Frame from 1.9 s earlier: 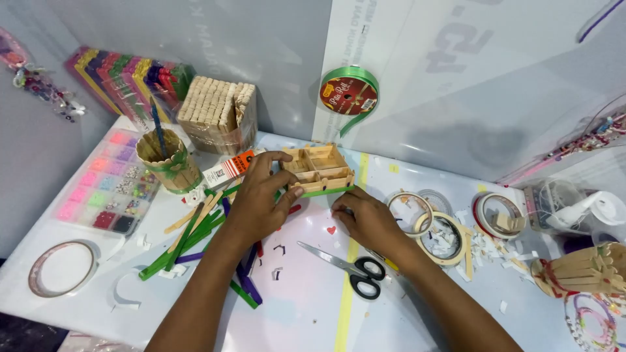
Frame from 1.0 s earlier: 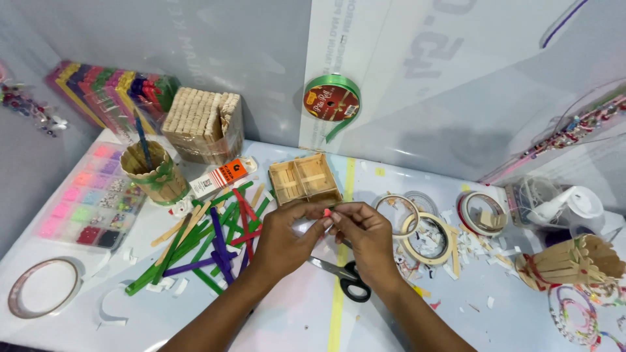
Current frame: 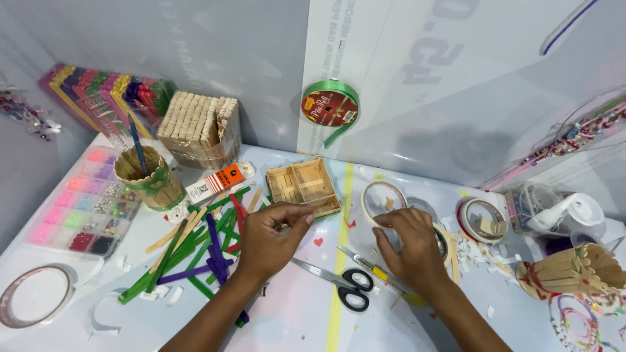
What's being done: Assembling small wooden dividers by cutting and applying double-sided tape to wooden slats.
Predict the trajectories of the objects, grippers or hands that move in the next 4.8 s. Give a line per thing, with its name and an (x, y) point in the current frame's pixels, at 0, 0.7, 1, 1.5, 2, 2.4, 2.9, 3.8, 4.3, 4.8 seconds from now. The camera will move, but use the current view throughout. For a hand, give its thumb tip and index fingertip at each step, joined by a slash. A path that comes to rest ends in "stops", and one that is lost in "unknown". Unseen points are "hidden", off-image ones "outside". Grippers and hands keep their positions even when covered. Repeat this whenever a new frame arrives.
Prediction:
thin white double-sided tape roll: (384, 203) (335, 213) (335, 214) (350, 232) (343, 229) (351, 212) (338, 224) (366, 218) (340, 211) (349, 206)
left hand: (313, 217)/(313, 207) (321, 228)/(323, 227) (314, 227)/(319, 221) (334, 240)/(337, 216) (325, 230)/(325, 214) (334, 237)/(335, 225) (335, 245)/(338, 244) (314, 254)/(316, 250) (318, 221)/(320, 202) (323, 224)/(319, 217)
right hand: (376, 232)/(376, 223) (332, 245)/(329, 237) (344, 245)/(341, 238) (345, 236)/(343, 223) (358, 244)/(348, 230) (339, 244)/(346, 238) (340, 265)/(343, 245) (362, 221)/(357, 210) (335, 225)/(330, 218) (335, 225)/(331, 220)

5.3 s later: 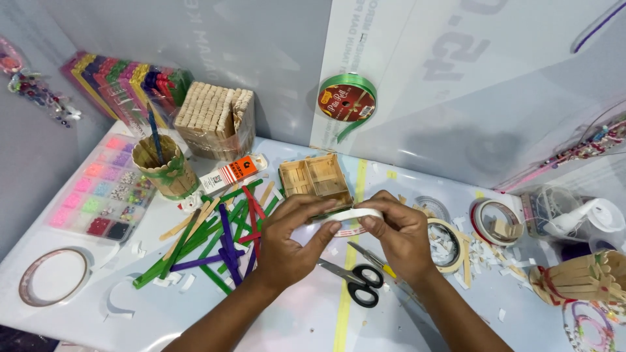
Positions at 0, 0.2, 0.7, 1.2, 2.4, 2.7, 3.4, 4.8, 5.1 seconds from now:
thin white double-sided tape roll: (351, 221) (349, 222) (356, 218) (351, 221) (393, 228) (391, 228) (385, 228) (392, 250) (376, 274)
left hand: (337, 221)/(335, 201) (336, 223)/(338, 210) (334, 221)/(334, 215) (331, 222)/(331, 221) (322, 239)/(313, 251) (309, 245)/(312, 256) (323, 240)/(316, 250) (340, 240)/(348, 220) (357, 255)/(362, 232)
right hand: (362, 215)/(354, 206) (361, 217)/(350, 210) (352, 223)/(346, 210) (349, 220)/(340, 211) (386, 227)/(391, 215) (386, 228)/(391, 217) (381, 229)/(384, 217) (383, 243)/(380, 227) (371, 251)/(363, 241)

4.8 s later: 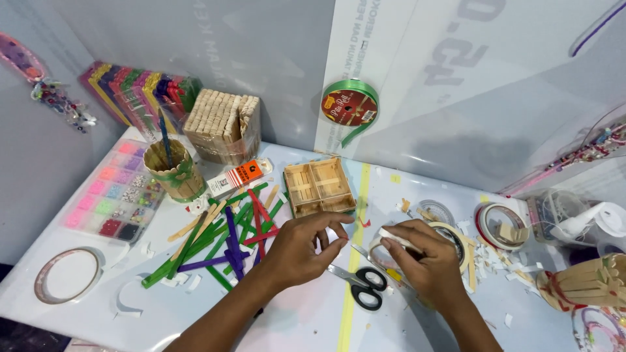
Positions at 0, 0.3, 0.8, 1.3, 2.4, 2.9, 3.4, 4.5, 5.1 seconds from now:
thin white double-sided tape roll: (395, 251) (378, 275) (367, 281) (367, 282) (365, 284) (363, 281) (361, 278) (363, 268) (370, 268)
left hand: (343, 241)/(351, 221) (360, 255)/(364, 232) (360, 253)/(362, 230) (361, 254)/(363, 232) (359, 257)/(365, 232) (357, 253)/(361, 218) (362, 259)/(360, 217) (351, 243)/(347, 214) (356, 249)/(352, 219)
right hand: (386, 244)/(383, 229) (374, 252)/(367, 243) (367, 256)/(361, 247) (365, 259)/(359, 249) (368, 254)/(366, 254) (366, 253)/(362, 250) (365, 252)/(361, 250) (366, 248)/(358, 243) (364, 251)/(361, 249)

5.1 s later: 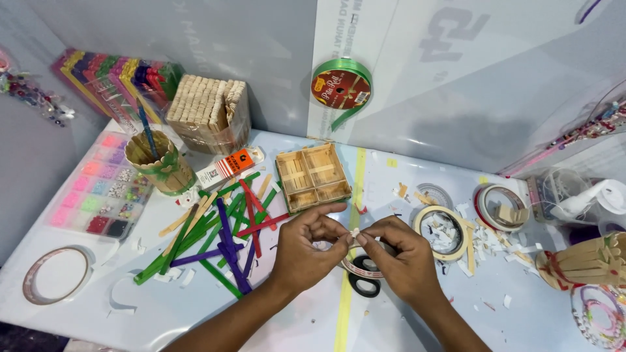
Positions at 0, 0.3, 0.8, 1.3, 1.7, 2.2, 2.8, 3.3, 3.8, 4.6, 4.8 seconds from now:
thin white double-sided tape roll: (367, 257) (367, 258) (368, 258) (368, 259) (371, 261) (371, 259) (368, 247) (373, 210) (378, 194) (359, 203) (356, 209)
small red heart cutout: hidden hidden hidden hidden hidden hidden hidden hidden (343, 232) (344, 222) (341, 219)
left hand: (352, 238)/(346, 207) (352, 239)/(348, 207) (353, 240)/(349, 206) (355, 240)/(351, 207) (358, 242)/(353, 208) (356, 240)/(352, 210) (349, 232)/(341, 202) (351, 233)/(349, 221) (341, 225)/(347, 231) (345, 222)/(350, 223) (342, 219)/(347, 220)
right hand: (360, 240)/(357, 238) (360, 239)/(357, 237) (361, 239)/(358, 238) (360, 240)/(359, 240) (357, 244)/(356, 243) (359, 245)/(355, 242) (359, 246)/(358, 214) (377, 240)/(377, 232) (370, 217)/(369, 220) (347, 233)/(348, 225) (365, 240)/(361, 228)

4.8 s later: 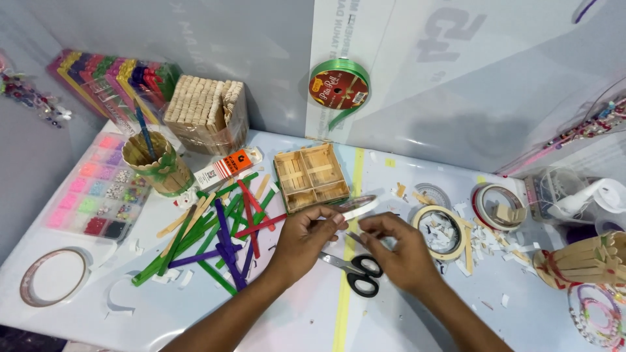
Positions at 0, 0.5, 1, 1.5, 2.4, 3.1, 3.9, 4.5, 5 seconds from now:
thin white double-sided tape roll: (354, 208) (352, 205) (349, 204) (352, 203) (352, 206) (353, 206) (353, 206) (359, 201) (376, 217)
black-handled scissors: (349, 267) (351, 268) (383, 290) (381, 281) (363, 253) (360, 252) (360, 251) (385, 247) (411, 250)
small red heart cutout: (339, 219) (337, 214) (333, 210) (336, 212) (339, 216) (340, 218) (339, 218) (351, 227) (370, 244)
left hand: (340, 218)/(345, 220) (337, 213)/(343, 216) (332, 210)/(338, 212) (335, 210)/(340, 213) (340, 216)/(344, 220) (340, 218)/(345, 220) (340, 219)/(346, 221) (349, 225)/(353, 224) (369, 245)/(372, 245)
right hand: (363, 239)/(359, 227) (365, 286)/(361, 261) (395, 318)/(386, 297) (382, 302)/(375, 284) (362, 272)/(354, 257) (360, 270)/(353, 254) (358, 272)/(352, 257) (409, 263)/(374, 261) (447, 268)/(400, 268)

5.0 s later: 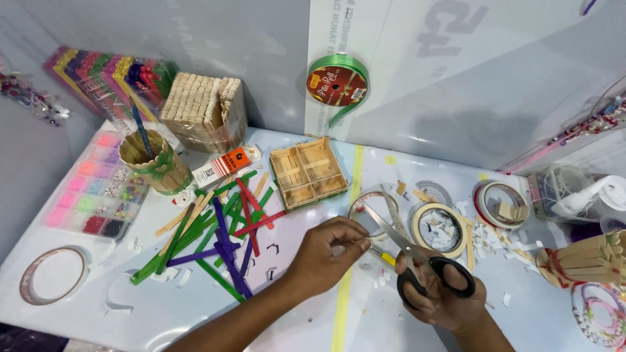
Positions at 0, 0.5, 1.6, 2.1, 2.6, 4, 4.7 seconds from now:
thin white double-sided tape roll: (374, 215) (374, 235) stops
black-handled scissors: (408, 248) (400, 242) (360, 258) (358, 257) (357, 258) (365, 256) (364, 260)
small red heart cutout: (368, 242) (355, 234) (350, 228) (349, 228) (348, 229) (346, 224) (347, 231)
left hand: (367, 244)/(369, 243) (354, 232)/(355, 235) (349, 228)/(350, 233) (347, 228)/(349, 232) (346, 231)/(349, 229) (342, 224)/(347, 225) (347, 231)/(348, 234)
right hand: (446, 267)/(399, 267) (402, 265)/(385, 246) (354, 282)/(346, 255) (354, 283)/(345, 256) (350, 281)/(344, 256) (362, 280)/(352, 254) (364, 285)/(351, 261)

